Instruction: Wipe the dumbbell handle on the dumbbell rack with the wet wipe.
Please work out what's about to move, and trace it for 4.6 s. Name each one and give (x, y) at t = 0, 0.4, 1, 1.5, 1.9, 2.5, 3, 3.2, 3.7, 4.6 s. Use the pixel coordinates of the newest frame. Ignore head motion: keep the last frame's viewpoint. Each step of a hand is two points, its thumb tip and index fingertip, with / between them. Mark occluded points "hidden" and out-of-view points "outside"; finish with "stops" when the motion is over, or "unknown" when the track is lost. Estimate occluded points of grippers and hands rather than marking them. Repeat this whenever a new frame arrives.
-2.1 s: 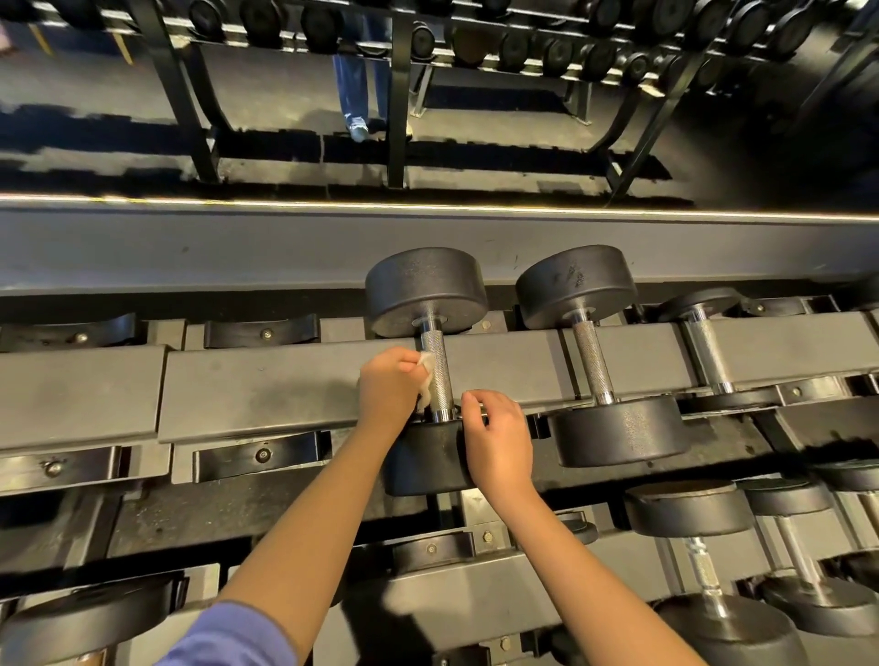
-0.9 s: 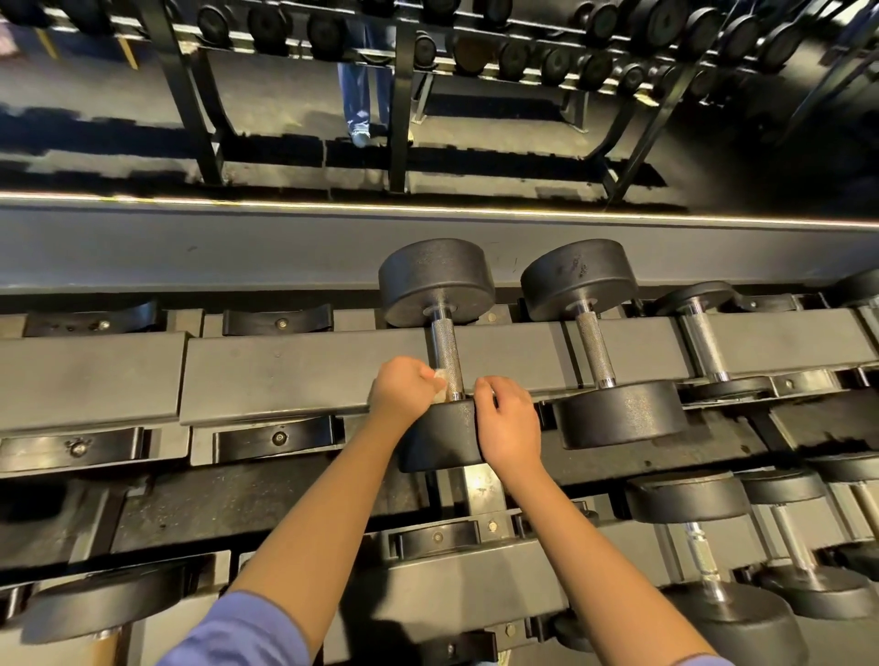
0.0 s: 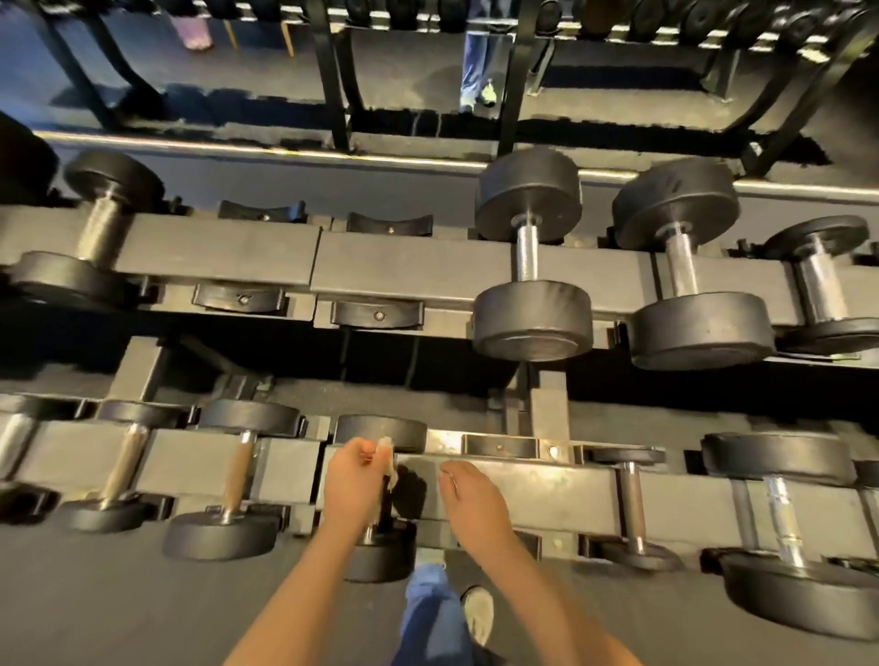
crumpled white wet wipe: (386, 455) (368, 509) (370, 465) (371, 467) (369, 482) (367, 468) (365, 482) (365, 498) (372, 504) (376, 491)
left hand: (386, 443)/(383, 465) (366, 501)/(365, 509) (371, 456)/(371, 461) (371, 456)/(372, 463) (366, 470)/(366, 475) (366, 460)/(368, 466) (367, 474)/(361, 481) (367, 495)/(360, 506) (371, 506)/(371, 509) (347, 454)/(352, 430)
right hand: (444, 470)/(437, 465) (400, 507)/(398, 508) (384, 518)/(374, 537) (383, 520)/(376, 536) (383, 520)/(373, 531) (381, 523)/(372, 540) (381, 524)/(370, 544) (381, 524)/(370, 548) (378, 508)/(365, 503) (383, 485)/(380, 494)

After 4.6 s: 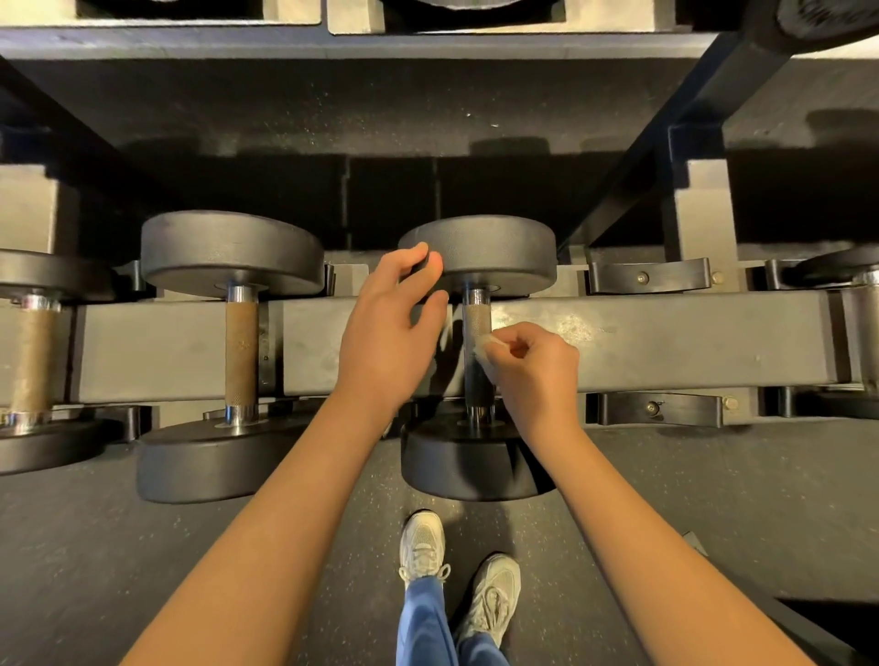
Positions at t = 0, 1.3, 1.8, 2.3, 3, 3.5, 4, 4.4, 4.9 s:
crumpled white wet wipe: (485, 353) (483, 372) (471, 382) (315, 402) (240, 388) (239, 337) (250, 332) (247, 306) (241, 329)
left hand: (438, 291)/(436, 250) (433, 292)/(435, 243) (419, 305)/(423, 257) (206, 360)/(215, 334) (147, 368)/(179, 353) (147, 368)/(159, 371) (156, 373)/(150, 386) (156, 375)/(153, 382) (165, 376)/(166, 379)
right hand: (495, 342)/(492, 358) (497, 373)/(497, 373) (478, 382)/(482, 380) (323, 396)/(325, 396) (249, 385)/(246, 391) (240, 342)/(247, 351) (257, 331)/(258, 340) (259, 304)/(252, 322) (242, 319)/(244, 326)

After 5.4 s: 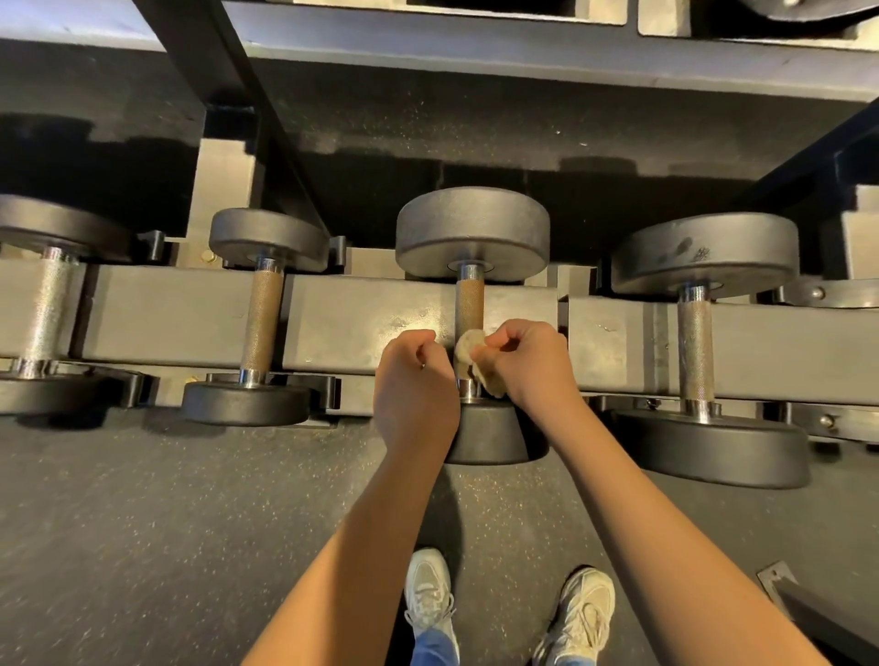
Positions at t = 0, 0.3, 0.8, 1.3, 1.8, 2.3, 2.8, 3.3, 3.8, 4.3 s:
crumpled white wet wipe: (475, 357) (484, 346) (446, 299) (458, 323) (453, 345) (451, 364) (321, 317) (254, 275) (251, 269) (246, 285)
left hand: (426, 339)/(447, 342) (448, 335)/(458, 329) (440, 287)/(447, 294) (455, 311)/(451, 332) (452, 329)/(443, 354) (452, 357)/(435, 379) (324, 309)/(320, 330) (247, 271)/(249, 279) (246, 267)/(245, 278) (245, 282)/(244, 294)
right hand: (471, 346)/(481, 352) (489, 339)/(488, 340) (492, 329)/(483, 312) (515, 327)/(505, 324) (518, 331)/(497, 334) (506, 339)/(485, 348) (470, 343)/(466, 368) (270, 341)/(280, 347) (282, 350)/(302, 340) (281, 351)/(300, 344)

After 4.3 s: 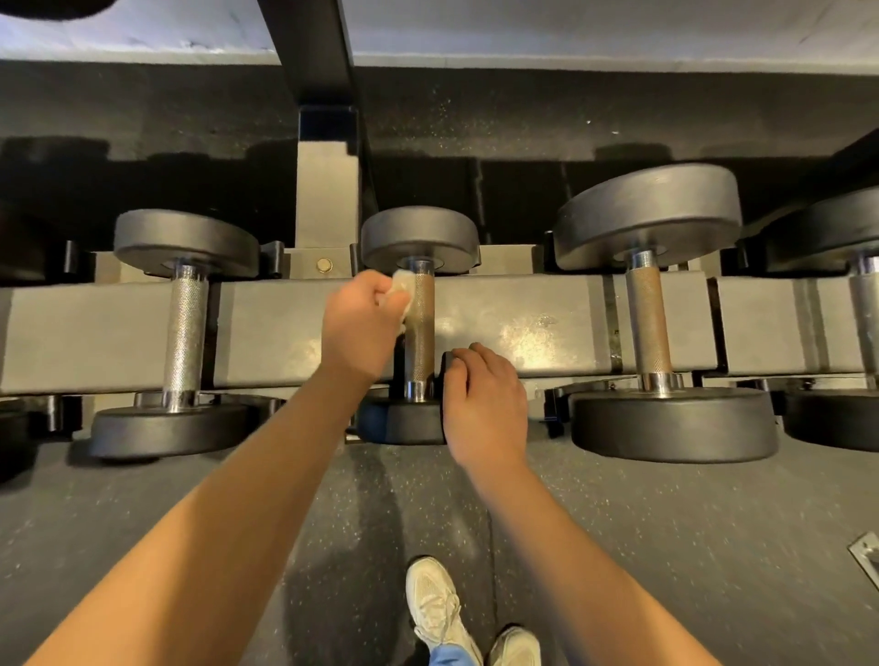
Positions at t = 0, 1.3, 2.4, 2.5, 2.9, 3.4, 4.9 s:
crumpled white wet wipe: (402, 291) (405, 343) (426, 304) (430, 278) (425, 283) (424, 305) (182, 350)
left hand: (400, 288)/(401, 301) (407, 332)/(397, 334) (377, 247)/(390, 205) (377, 247)/(391, 207) (379, 248)/(392, 207) (377, 241)/(391, 204) (136, 338)/(145, 319)
right hand: (459, 359)/(449, 351) (451, 349)/(439, 360) (438, 288)/(433, 314) (440, 268)/(434, 291) (430, 274)/(429, 291) (424, 291)/(433, 314) (182, 359)/(179, 361)

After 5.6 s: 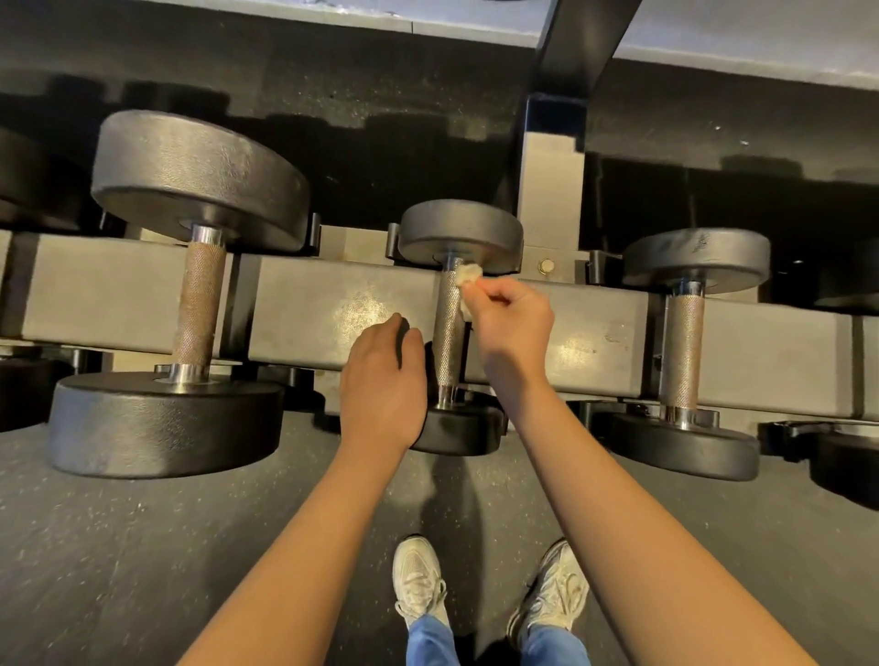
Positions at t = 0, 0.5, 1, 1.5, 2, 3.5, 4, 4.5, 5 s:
crumpled white wet wipe: (468, 279) (466, 287) (457, 341) (438, 281) (435, 343) (457, 272) (449, 295) (446, 380) (723, 262)
left hand: (410, 326)/(406, 312) (409, 327)/(411, 316) (449, 334)/(454, 317) (441, 263)/(446, 264) (438, 320)/(440, 333) (428, 246)/(433, 208) (427, 248)/(434, 212) (434, 253)/(434, 213) (706, 77)/(729, 13)
right hand: (466, 285)/(461, 305) (467, 294)/(461, 313) (465, 346)/(454, 339) (467, 338)/(450, 355) (488, 343)/(458, 341) (466, 278)/(457, 269) (459, 304)/(449, 298) (461, 377)/(448, 374) (747, 254)/(739, 224)

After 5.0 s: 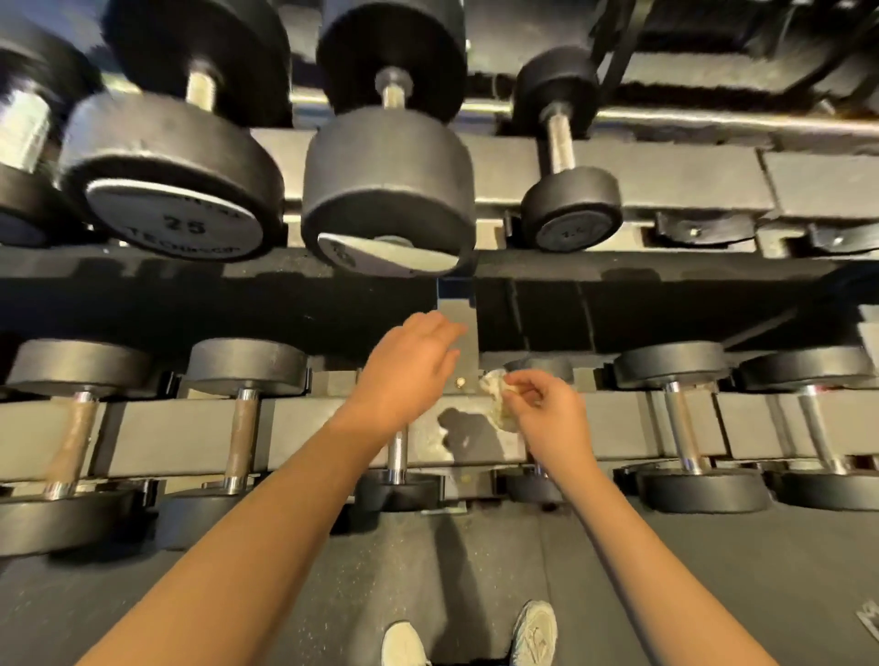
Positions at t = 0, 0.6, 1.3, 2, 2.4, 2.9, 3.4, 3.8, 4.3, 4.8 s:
crumpled white wet wipe: (497, 394) (589, 183) (561, 170) (556, 147) (555, 156) (556, 149) (559, 141) (556, 113) (558, 133) (565, 159)
left hand: (457, 345)/(467, 318) (503, 175)/(489, 173) (501, 139)/(478, 138) (508, 139)/(494, 119) (503, 137)/(489, 119) (495, 142)/(478, 122) (496, 143)/(477, 124) (497, 142)/(477, 124) (500, 142)/(481, 123) (512, 130)/(505, 136)
right hand: (505, 390)/(500, 379) (608, 167)/(601, 160) (580, 166)/(572, 166) (571, 137)/(564, 143) (568, 157)/(568, 157) (561, 151)/(567, 156) (565, 141)/(570, 151) (564, 108)/(566, 116) (562, 130)/(566, 137) (572, 158)/(573, 165)

